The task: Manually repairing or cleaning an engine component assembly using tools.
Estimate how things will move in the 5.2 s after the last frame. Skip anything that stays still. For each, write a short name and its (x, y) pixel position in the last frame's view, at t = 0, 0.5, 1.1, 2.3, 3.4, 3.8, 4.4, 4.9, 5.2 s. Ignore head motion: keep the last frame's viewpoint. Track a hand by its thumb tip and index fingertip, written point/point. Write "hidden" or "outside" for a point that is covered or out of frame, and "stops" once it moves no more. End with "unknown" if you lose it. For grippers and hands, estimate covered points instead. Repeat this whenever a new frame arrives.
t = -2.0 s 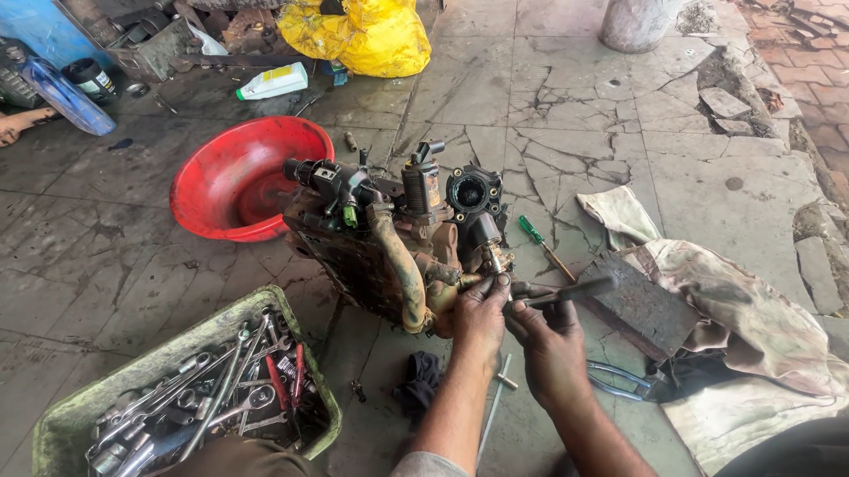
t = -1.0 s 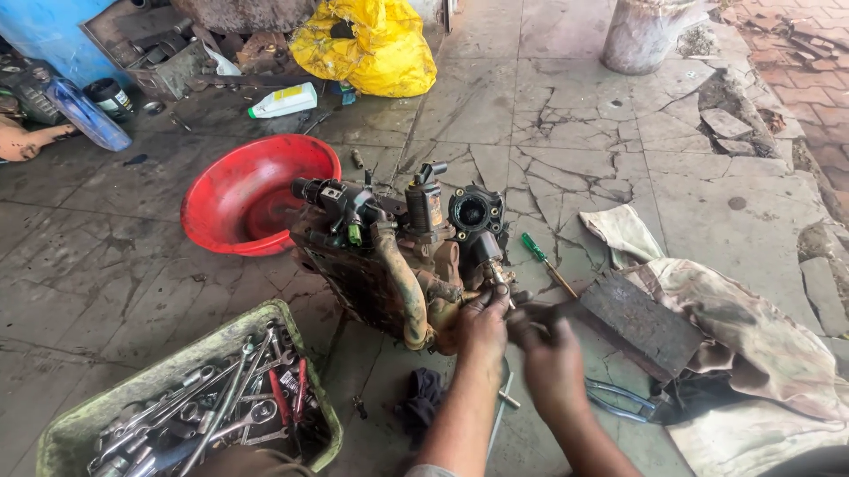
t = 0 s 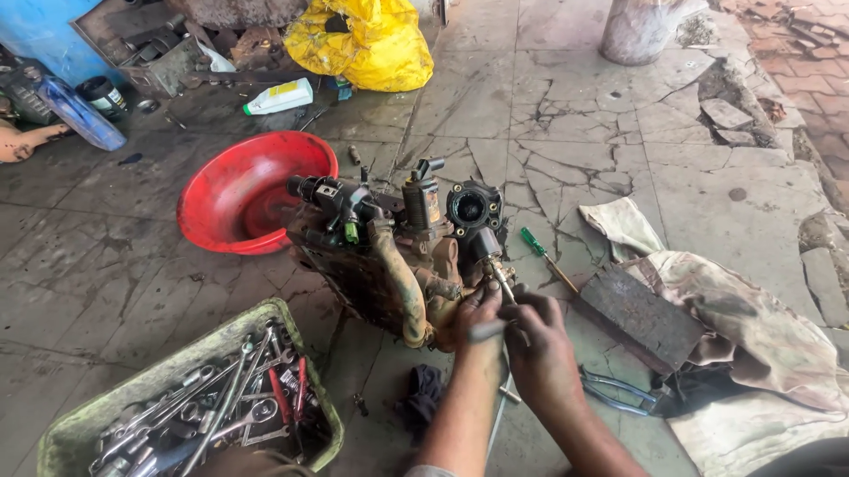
ratchet wrench with black handle: (496, 329) (557, 307) (498, 328) (560, 300) (561, 303) (559, 297) (556, 306) (507, 318) (519, 315)
left hand: (499, 285)/(508, 281) (505, 286)/(516, 289) (495, 281)/(509, 281) (494, 278)/(505, 278) (496, 276)/(495, 261) (492, 278)/(490, 262) (489, 273)/(496, 263) stops
right hand: (511, 322)/(510, 308) (521, 315)/(515, 309) (511, 313)/(509, 309) (526, 303)/(513, 306) (528, 311)/(519, 318) (533, 300)/(517, 306) (527, 304)/(511, 310) (508, 309)/(509, 305) (514, 311)/(509, 313)

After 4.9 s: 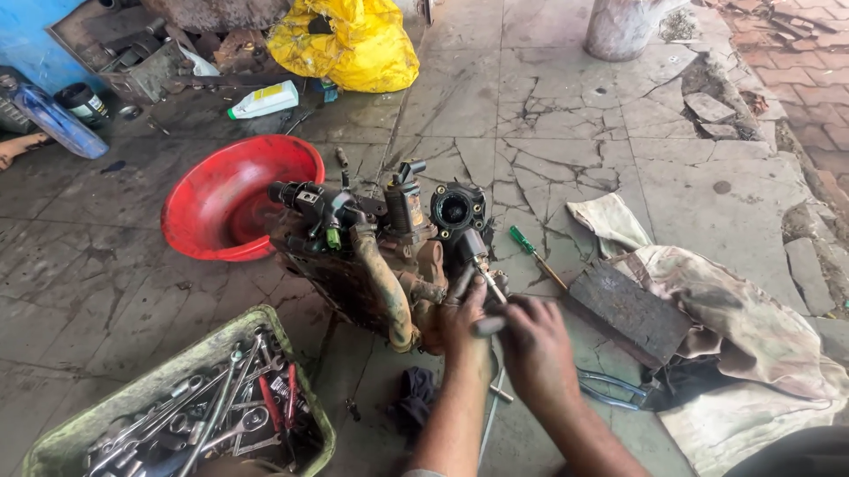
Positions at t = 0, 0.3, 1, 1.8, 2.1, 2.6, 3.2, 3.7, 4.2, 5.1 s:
ratchet wrench with black handle: (495, 325) (507, 321) (491, 335) (581, 333) (568, 389) (524, 391) stops
long steel socket bit: (492, 285) (490, 287) (496, 291) (531, 319) (528, 395) (500, 380) stops
left hand: (478, 279)/(487, 270) (477, 281)/(485, 273) (475, 277)/(477, 265) (486, 265)/(471, 272) (489, 262)/(474, 271) (480, 264)/(472, 268) (431, 282)/(430, 269) (390, 314)/(374, 310) (402, 302)/(375, 306) (476, 329)/(449, 313)
right hand: (497, 313)/(499, 309) (504, 316)/(499, 318) (502, 321)/(498, 314) (554, 327)/(546, 333) (541, 391)/(535, 402) (518, 278)/(517, 278) (469, 275)/(480, 269) (462, 269)/(478, 263) stops

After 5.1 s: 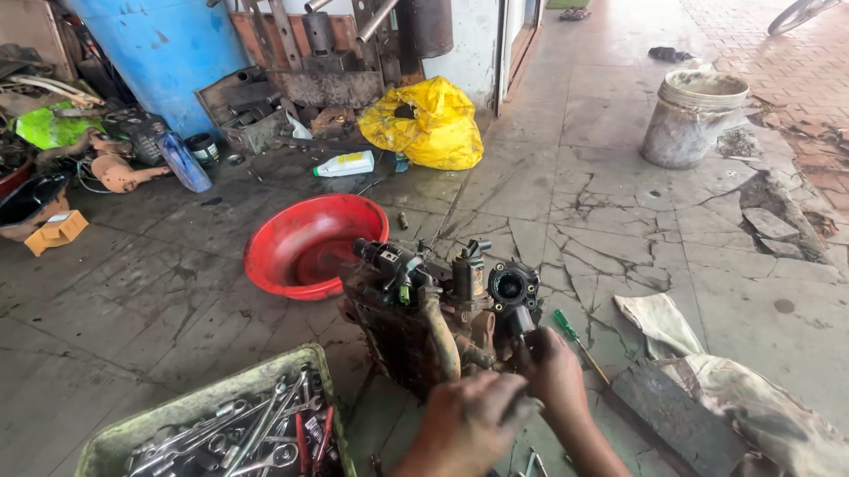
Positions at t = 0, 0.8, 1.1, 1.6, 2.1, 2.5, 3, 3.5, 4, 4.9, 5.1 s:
ratchet wrench with black handle: outside outside (595, 454) outside outside (584, 469) (577, 469) (571, 468) outside outside outside
long steel socket bit: (540, 465) (540, 465) (543, 457) (539, 462) (535, 467) outside outside outside outside outside hidden
short steel socket bit: outside outside outside outside outside outside outside (505, 454) (522, 456) (505, 456) (482, 456)
left hand: (536, 407)/(510, 387) outside/(484, 475) outside/(483, 476) outside outside/(533, 476) outside outside (514, 457)/(512, 448) (509, 464)/(506, 442) (488, 445)/(495, 456) (483, 432)/(486, 444)
right hand: (519, 346)/(533, 346) (576, 471)/(578, 472) outside outside (549, 464)/(552, 474) (579, 421)/(579, 435) outside (540, 468)/(547, 461) (538, 431)/(547, 452) (510, 424)/(509, 449) (488, 435)/(481, 453)

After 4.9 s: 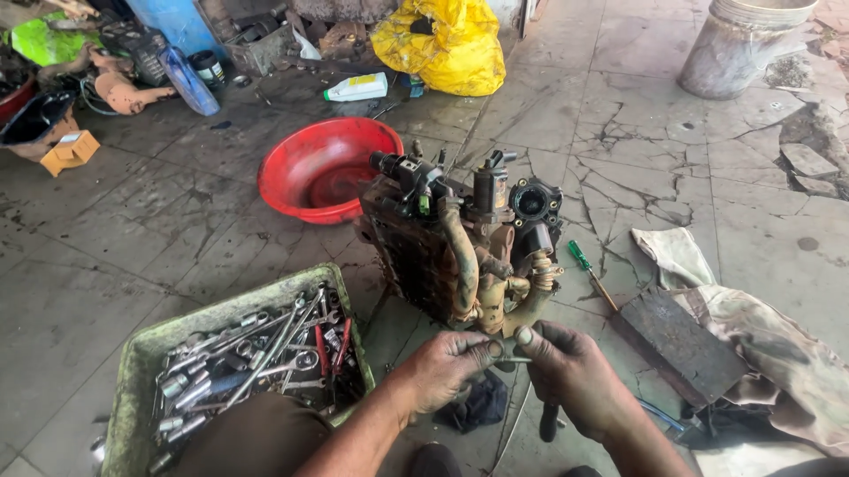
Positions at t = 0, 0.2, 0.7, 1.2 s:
ratchet wrench with black handle: (550, 404) (537, 394) (526, 400) (528, 408)
short steel socket bit: (512, 359) (490, 358) (499, 339) (504, 333)
left hand: (495, 350)/(501, 360) (492, 338)/(494, 349) (477, 310)/(487, 329) (490, 324)/(497, 330)
right hand: (520, 330)/(516, 354) (497, 338)/(489, 356) (524, 322)/(512, 344) (531, 315)/(525, 339)

